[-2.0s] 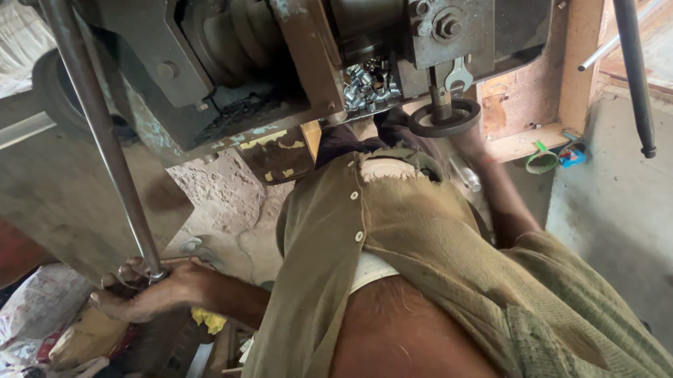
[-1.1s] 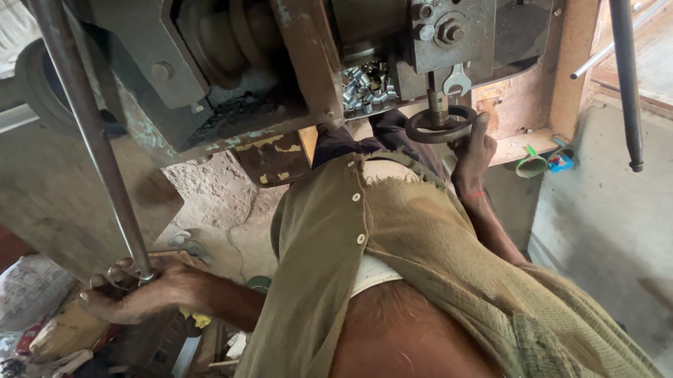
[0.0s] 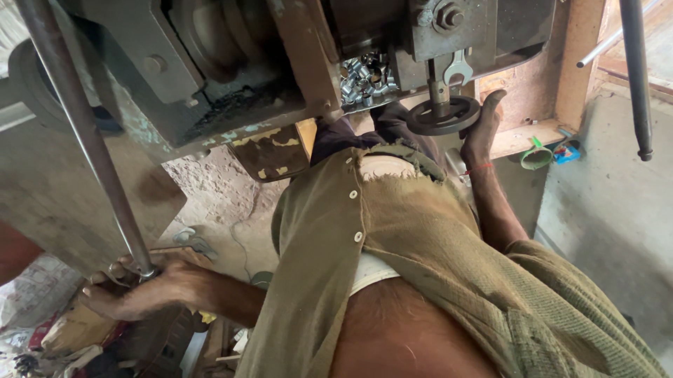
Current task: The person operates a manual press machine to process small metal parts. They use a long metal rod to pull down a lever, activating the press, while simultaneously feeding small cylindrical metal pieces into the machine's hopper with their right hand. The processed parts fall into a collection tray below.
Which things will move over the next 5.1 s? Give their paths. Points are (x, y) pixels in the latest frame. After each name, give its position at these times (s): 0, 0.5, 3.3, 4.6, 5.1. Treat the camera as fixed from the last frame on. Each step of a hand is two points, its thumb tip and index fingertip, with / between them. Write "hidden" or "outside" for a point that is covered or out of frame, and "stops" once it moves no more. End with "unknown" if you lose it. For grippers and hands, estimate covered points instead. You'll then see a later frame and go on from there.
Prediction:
long steel lever with knob: (93, 145) (92, 137) (175, 170) (126, 243) (126, 243)
black handwheel: (444, 114) (442, 115) (405, 95) stops
small shiny metal sleeve: hidden hidden hidden (429, 96) (417, 125)
left hand: (94, 305)/(79, 290) (93, 297)/(83, 284) (190, 234)/(192, 229) (250, 226)/(235, 227) (421, 148)/(414, 125)
right hand: (504, 96)/(460, 111) (465, 118)/(440, 137) outside (439, 111)/(472, 71) (429, 122)/(436, 106)

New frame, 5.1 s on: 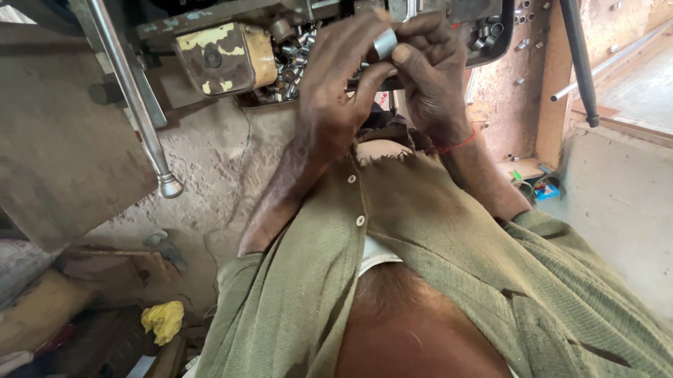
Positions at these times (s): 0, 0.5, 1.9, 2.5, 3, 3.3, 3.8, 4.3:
small shiny metal sleeve: (385, 44) (295, 84) (273, 92) (250, 104) (242, 105) (242, 100) (248, 93) (245, 92)
small shiny metal sleeve: hidden hidden (371, 121) (273, 97) (272, 96) (271, 88) (280, 81) (277, 81)
left hand: (388, 69)/(377, 21) (292, 93)/(289, 60) (288, 107)/(272, 71) (267, 109)/(201, 61) (270, 111)/(161, 62) (268, 102)/(156, 62) (275, 100)/(157, 52) (271, 96)/(160, 45)
right hand: (399, 51)/(407, 34) outside (382, 119)/(387, 97) (280, 101)/(274, 79) (281, 100)/(270, 80) (291, 81)/(274, 72) (287, 88)/(282, 67) (283, 89)/(280, 66)

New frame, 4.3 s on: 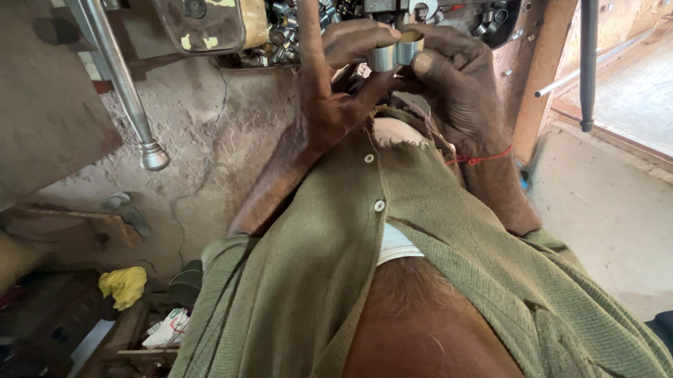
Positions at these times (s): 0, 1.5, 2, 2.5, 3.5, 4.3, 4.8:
long steel lever with knob: (122, 84) (122, 84) (122, 84) (122, 84) (280, 46) (241, 65) (205, 60)
open-ended steel wrench: (423, 7) (423, 7) (423, 7) (423, 7) (538, 15) (503, 34) hidden
left hand: (396, 66)/outside (318, 13)/(330, 22) (326, 78)/(327, 73) (300, 115)/(299, 105) (271, 132)/(228, 107) (288, 175)/(223, 129) (222, 135)/(185, 123)
right hand: (422, 60)/(411, 31) (582, 142)/(590, 138) unknown

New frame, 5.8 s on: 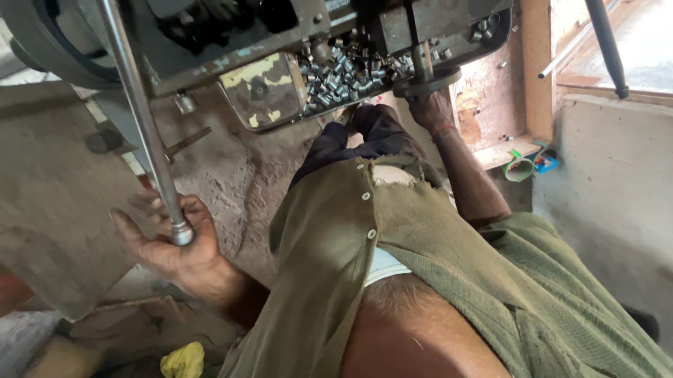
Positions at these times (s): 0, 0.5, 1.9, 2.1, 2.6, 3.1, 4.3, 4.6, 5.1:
long steel lever with knob: (144, 121) (133, 113) (55, 107) (42, 94) (29, 90) (22, 89) (23, 95) stops
black handwheel: (427, 82) (419, 91) (413, 74) (406, 64) (400, 67) (393, 63) (400, 75) (402, 79) (395, 69)
left hand: (106, 216)/(132, 201) (152, 242)/(113, 259) (72, 288)/(20, 305) (86, 261)/(6, 299) (16, 289)/(13, 281) outside/(13, 277) outside/(28, 278) outside/(21, 277) outside/(17, 272)
right hand: (403, 96)/(409, 74) (396, 94)/(404, 78) (365, 107)/(370, 125) (364, 116)/(368, 124) (390, 109)/(379, 101) (386, 109)/(381, 99) (463, 73)/(433, 99) (460, 74)/(431, 81) (387, 105)/(387, 113)

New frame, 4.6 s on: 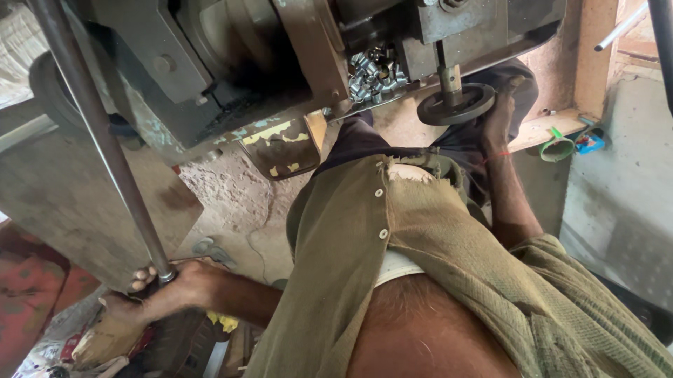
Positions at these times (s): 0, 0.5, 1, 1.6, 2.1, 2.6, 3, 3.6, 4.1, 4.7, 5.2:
long steel lever with knob: (106, 142) (105, 140) (104, 146) (118, 148) (126, 147) (109, 144) (112, 145) (115, 150) (116, 149) (123, 149) (114, 149)
left hand: (104, 304)/(120, 291) (102, 301)/(116, 287) (99, 297)/(106, 280) (112, 305)/(113, 288) (129, 301)/(138, 286) (121, 299)/(106, 299) (113, 308)/(112, 293) (109, 306)/(109, 290) (104, 302)/(106, 287) (129, 306)/(122, 284) (119, 305)/(104, 292)
right hand: (520, 82)/(484, 82) (435, 115)/(434, 120) (444, 122)/(446, 111) (434, 114)/(435, 111) (430, 117)/(429, 111) (469, 116)/(461, 115) (481, 117)/(465, 130) (519, 90)/(480, 99) (445, 127)/(437, 125) (449, 121)/(449, 114) (466, 120)/(463, 118)

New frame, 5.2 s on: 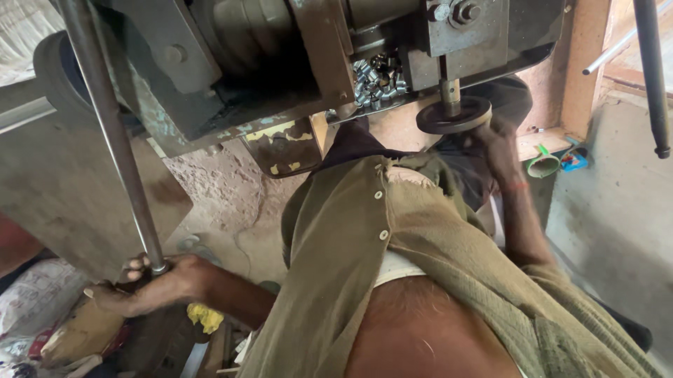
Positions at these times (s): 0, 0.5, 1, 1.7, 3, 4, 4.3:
long steel lever with knob: (115, 136) (114, 138) (114, 141) (113, 139) (114, 141) (130, 128) (108, 118)
black handwheel: (453, 114) (452, 117) (453, 116) (451, 115) (451, 111) (439, 117) (455, 106)
left hand: (110, 296)/(93, 282) (92, 294)/(95, 277) (97, 295)/(97, 277) (91, 291)/(93, 275) (115, 283)/(87, 292) (110, 277)/(104, 267) (183, 254)/(106, 286)
right hand: (464, 130)/(461, 128) (512, 111)/(477, 128) (520, 103)/(479, 105) (446, 112)/(441, 116) (496, 111)/(470, 115) (491, 105)/(454, 116) (504, 87)/(464, 102)

